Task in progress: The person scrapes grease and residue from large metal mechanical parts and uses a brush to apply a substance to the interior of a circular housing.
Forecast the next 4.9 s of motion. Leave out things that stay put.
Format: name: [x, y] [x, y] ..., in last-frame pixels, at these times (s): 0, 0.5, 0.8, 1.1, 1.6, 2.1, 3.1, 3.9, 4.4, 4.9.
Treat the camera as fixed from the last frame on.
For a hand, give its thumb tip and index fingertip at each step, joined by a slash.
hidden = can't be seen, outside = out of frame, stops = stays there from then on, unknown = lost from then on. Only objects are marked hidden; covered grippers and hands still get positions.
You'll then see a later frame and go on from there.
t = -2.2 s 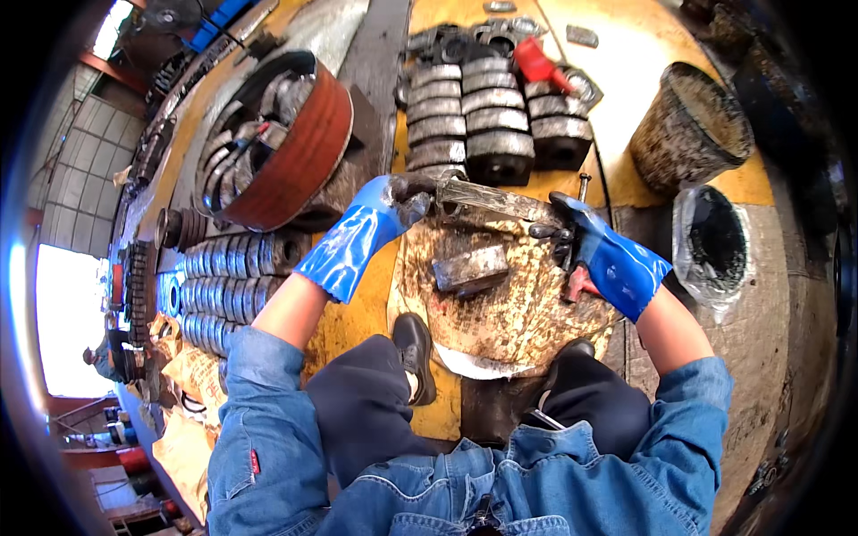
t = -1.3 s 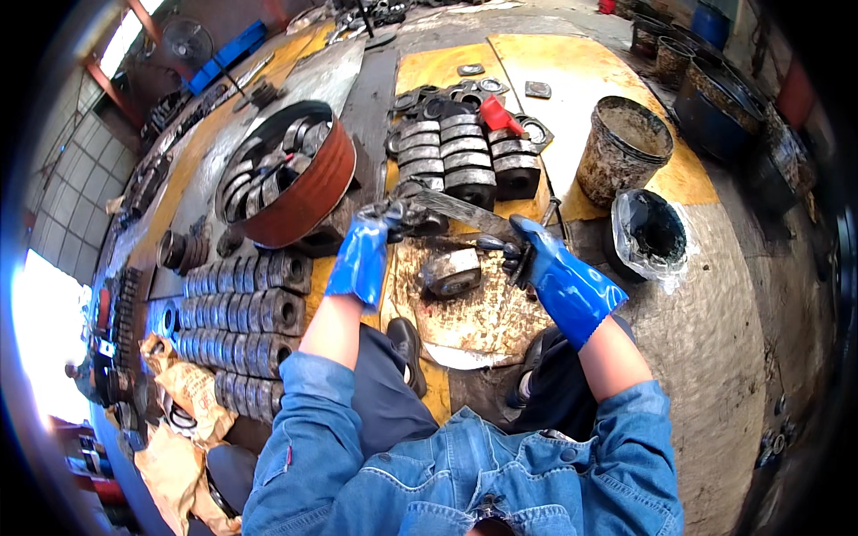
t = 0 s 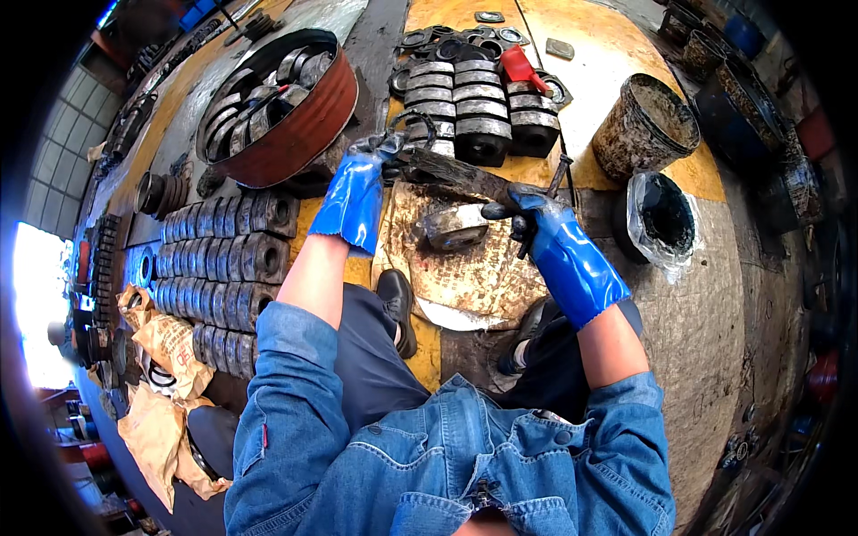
long flat metal scraper blade: [459, 176] [451, 191] [442, 189] [453, 178] [460, 176] [466, 187] [471, 197] [546, 143] [670, 265] [667, 290]
greasy metal ring: [412, 131] [410, 137] [406, 136] [413, 137] [416, 143] [419, 160] [414, 193] [446, 202] [456, 191] [464, 154]
long steel bolt: [556, 181] [505, 212] [470, 233] [474, 227] [479, 246] [500, 264] [531, 283] [653, 304] [685, 310] [677, 332]
left hand: [396, 154]/[397, 151] [403, 140]/[401, 139] [400, 140]/[396, 140] [406, 137]/[405, 138] [407, 140]/[412, 142] [391, 151]/[399, 151] [397, 172]/[405, 180] [418, 167]/[423, 167] [442, 193]/[448, 185] [454, 152]/[448, 145]
right hand: [519, 189]/[507, 191] [470, 217]/[464, 206] [459, 241]/[460, 204] [466, 235]/[474, 198] [503, 239]/[498, 210] [519, 241]/[507, 219] [538, 237]/[508, 215] [592, 195]/[587, 160] [684, 286]/[673, 286] [674, 310]/[662, 305]

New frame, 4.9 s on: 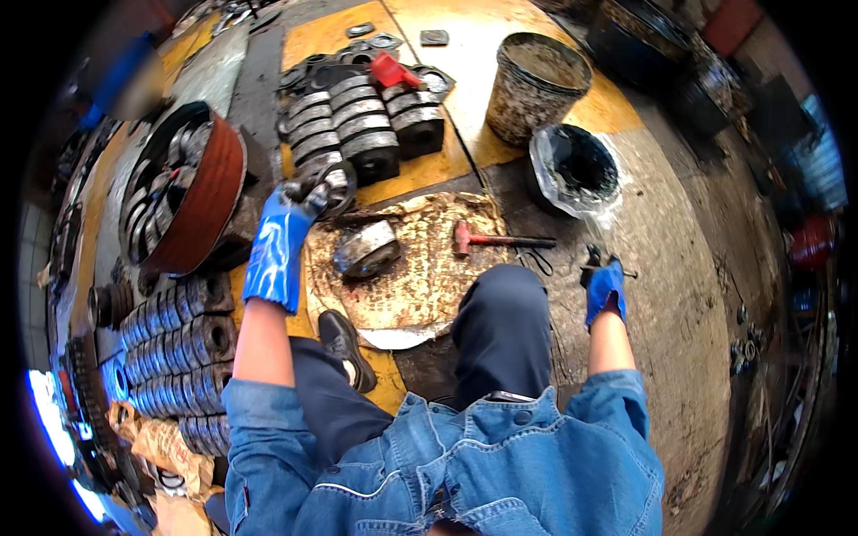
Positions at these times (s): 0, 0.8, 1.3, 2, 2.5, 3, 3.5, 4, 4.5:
long flat metal scraper blade: [595, 237] [363, 195] [365, 167] [359, 188] [373, 185] [362, 175] [359, 176] [349, 181] [332, 203]
greasy metal ring: [334, 189] [300, 170] [313, 186] [307, 200] [294, 182] [294, 174] [300, 168] [271, 161] [285, 172]
long steel bolt: [622, 273] [443, 189] [459, 170] [451, 173] [476, 171] [464, 168] [457, 161] [456, 163] [428, 170]
left hand: [323, 191]/[316, 186] [289, 181]/[287, 169] [298, 195]/[293, 184] [301, 203]/[295, 196] [266, 188]/[281, 186] [300, 188]/[299, 203] [299, 200]/[304, 181] [275, 195]/[276, 182] [275, 200]/[278, 190]
right hand: [610, 253]/[596, 253] [411, 182]/[411, 203] [419, 167]/[416, 181] [410, 176]/[399, 189] [444, 177]/[448, 192] [432, 173]/[409, 193] [417, 167]/[420, 182] [413, 170]/[406, 182] [385, 199]/[379, 206]

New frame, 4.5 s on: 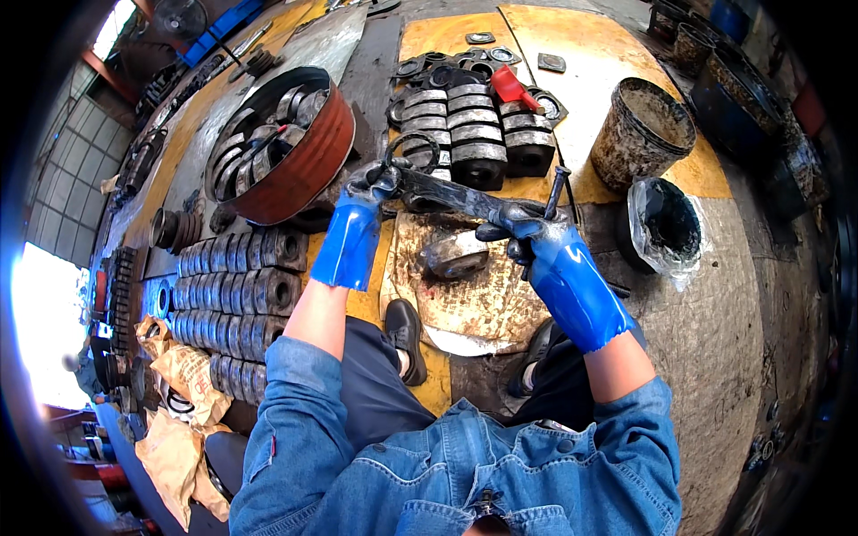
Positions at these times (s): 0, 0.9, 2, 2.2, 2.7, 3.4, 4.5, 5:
long flat metal scraper blade: [459, 197] [453, 195] [482, 179] [595, 171] [662, 280] [650, 248] [463, 201] [449, 226]
greasy metal ring: [413, 154] [410, 173] [449, 204] [452, 191] [433, 194] [440, 195] [434, 203] [424, 229]
long steel bolt: [555, 193] [467, 270] [543, 258] [613, 295] [673, 330] hidden [542, 275] [519, 298]
left hand: [396, 177]/[402, 169] [394, 178]/[395, 172] [389, 194]/[390, 187] [403, 202]/[405, 195] [395, 220]/[398, 211] [394, 225]/[398, 215] [405, 217]/[412, 204] [412, 225]/[420, 209]
right hand: [509, 208]/[501, 213] [494, 258]/[485, 230] [557, 221]/[528, 192] [633, 207]/[629, 206] [671, 308]/[660, 304] [647, 269]/[652, 262] [523, 241]/[515, 219] [501, 265]/[489, 239]

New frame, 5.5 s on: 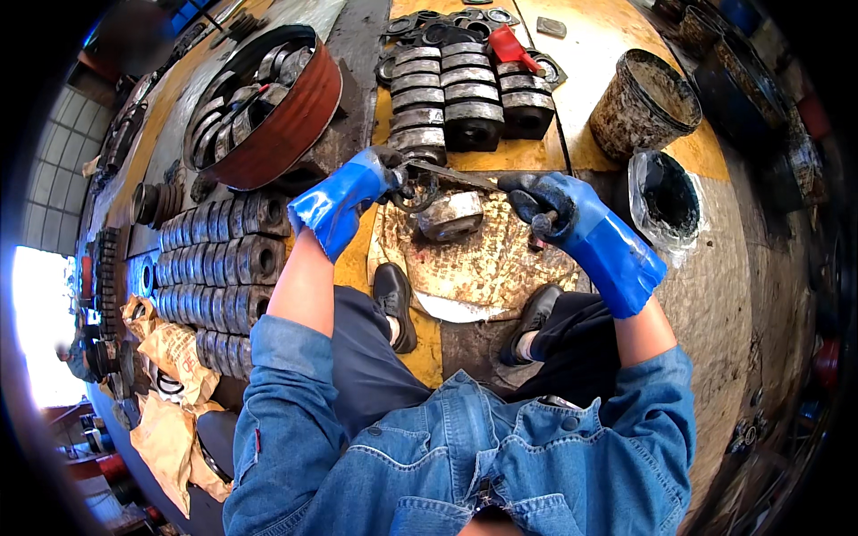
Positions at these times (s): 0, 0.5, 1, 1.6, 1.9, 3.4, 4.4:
long flat metal scraper blade: [463, 177] [476, 167] [489, 161] [468, 162] [462, 156] [635, 216] [485, 150]
greasy metal ring: [414, 186] [412, 171] [409, 141] [400, 108] [404, 93] [408, 149] [398, 114]
long steel bolt: [543, 224] [568, 170] [580, 161] [563, 182] [558, 187] [604, 218] [580, 179]
left hand: [401, 175]/[407, 175] [402, 159]/[406, 156] [396, 133]/[396, 126] [392, 116]/[396, 99] [392, 111]/[389, 94] [394, 146]/[396, 135] [414, 121]/[416, 108]
right hand: [520, 210]/[510, 187] [530, 173]/[525, 187] [536, 163]/[522, 169] [522, 168]/[507, 177] [512, 170]/[510, 182] [615, 237]/[624, 233] [536, 162]/[520, 172]

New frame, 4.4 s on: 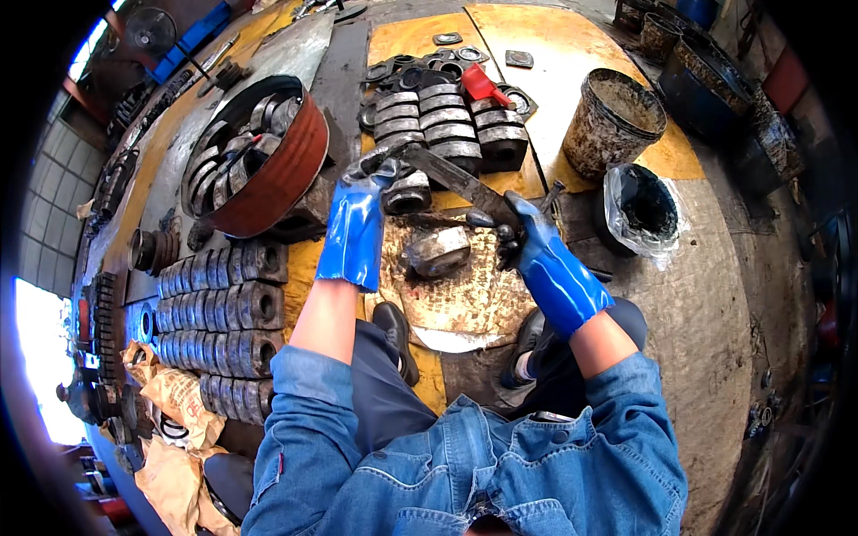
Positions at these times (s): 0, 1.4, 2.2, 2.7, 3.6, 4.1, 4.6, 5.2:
long flat metal scraper blade: [463, 184] [454, 219] [465, 212] [463, 211] [445, 208] [464, 185] [455, 210] [483, 186]
greasy metal ring: [382, 158] [402, 228] [397, 206] [391, 188] [383, 154] [381, 153] [400, 161] [403, 168]
long steel bolt: [551, 198] [516, 241] [549, 204] [548, 208] [532, 230] [561, 203] [551, 208] [575, 206]
left hand: [396, 163]/[398, 151] [360, 221]/[355, 220] [380, 194]/[380, 194] [382, 181]/[378, 178] [374, 162]/[375, 151] [372, 175]/[373, 165] [375, 178]/[375, 168] [383, 181]/[384, 170]
right hand: [510, 188]/[497, 200] [493, 237]/[489, 237] [516, 217]/[508, 231] [508, 215]/[493, 218] [488, 220]/[456, 235] [520, 197]/[495, 207] [511, 210]/[493, 230] [539, 198]/[520, 215]

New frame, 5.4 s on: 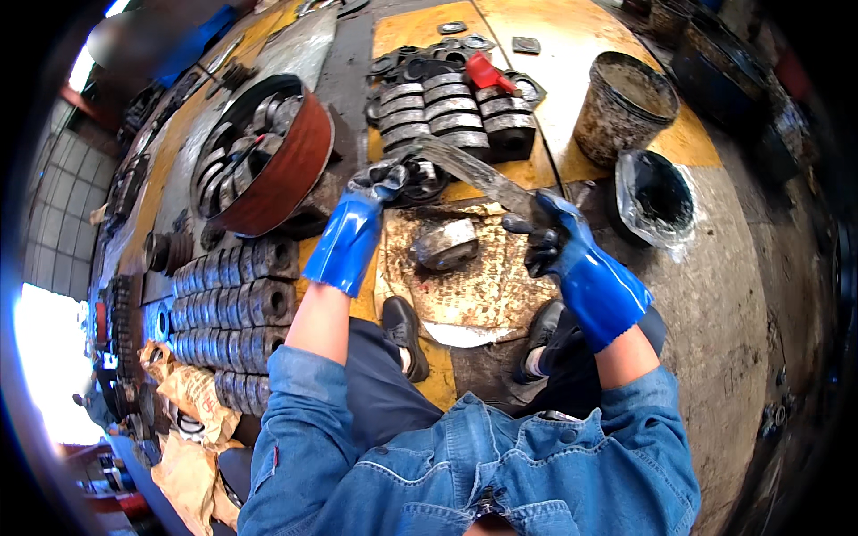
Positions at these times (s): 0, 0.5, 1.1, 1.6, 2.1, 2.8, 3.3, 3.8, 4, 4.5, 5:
long flat metal scraper blade: [479, 176] [616, 202] [612, 195] [480, 153] [440, 171] [495, 130] [467, 143] [456, 145] [447, 152] [430, 178] [494, 151]
greasy metal ring: [422, 174] [404, 206] [377, 174] [352, 152] [396, 164] [408, 159] [395, 158] [391, 158] [390, 164] [393, 160] [378, 163]
long steel bolt: hidden hidden hidden [609, 167] [562, 165] [597, 168] [587, 166] [585, 173] [586, 175] [572, 208] [611, 184]
left hand: [400, 178]/[401, 167] [409, 201]/[408, 194] [399, 172]/[402, 161] [352, 147]/[369, 139] [388, 166]/[414, 159] [394, 173]/[409, 170] [387, 178]/[390, 179] [383, 181]/[380, 189] [383, 181]/[380, 192] [379, 181]/[389, 181] [366, 173]/[380, 174]
right hand: [543, 189]/[530, 204] [624, 213]/[630, 214] [596, 222]/[597, 220] [570, 165]/[536, 181] [518, 167]/[492, 189] [561, 152]/[536, 157] [543, 161]/[522, 167] [532, 168]/[513, 176] [525, 169]/[508, 181] [506, 195]/[492, 199] [554, 183]/[543, 190]

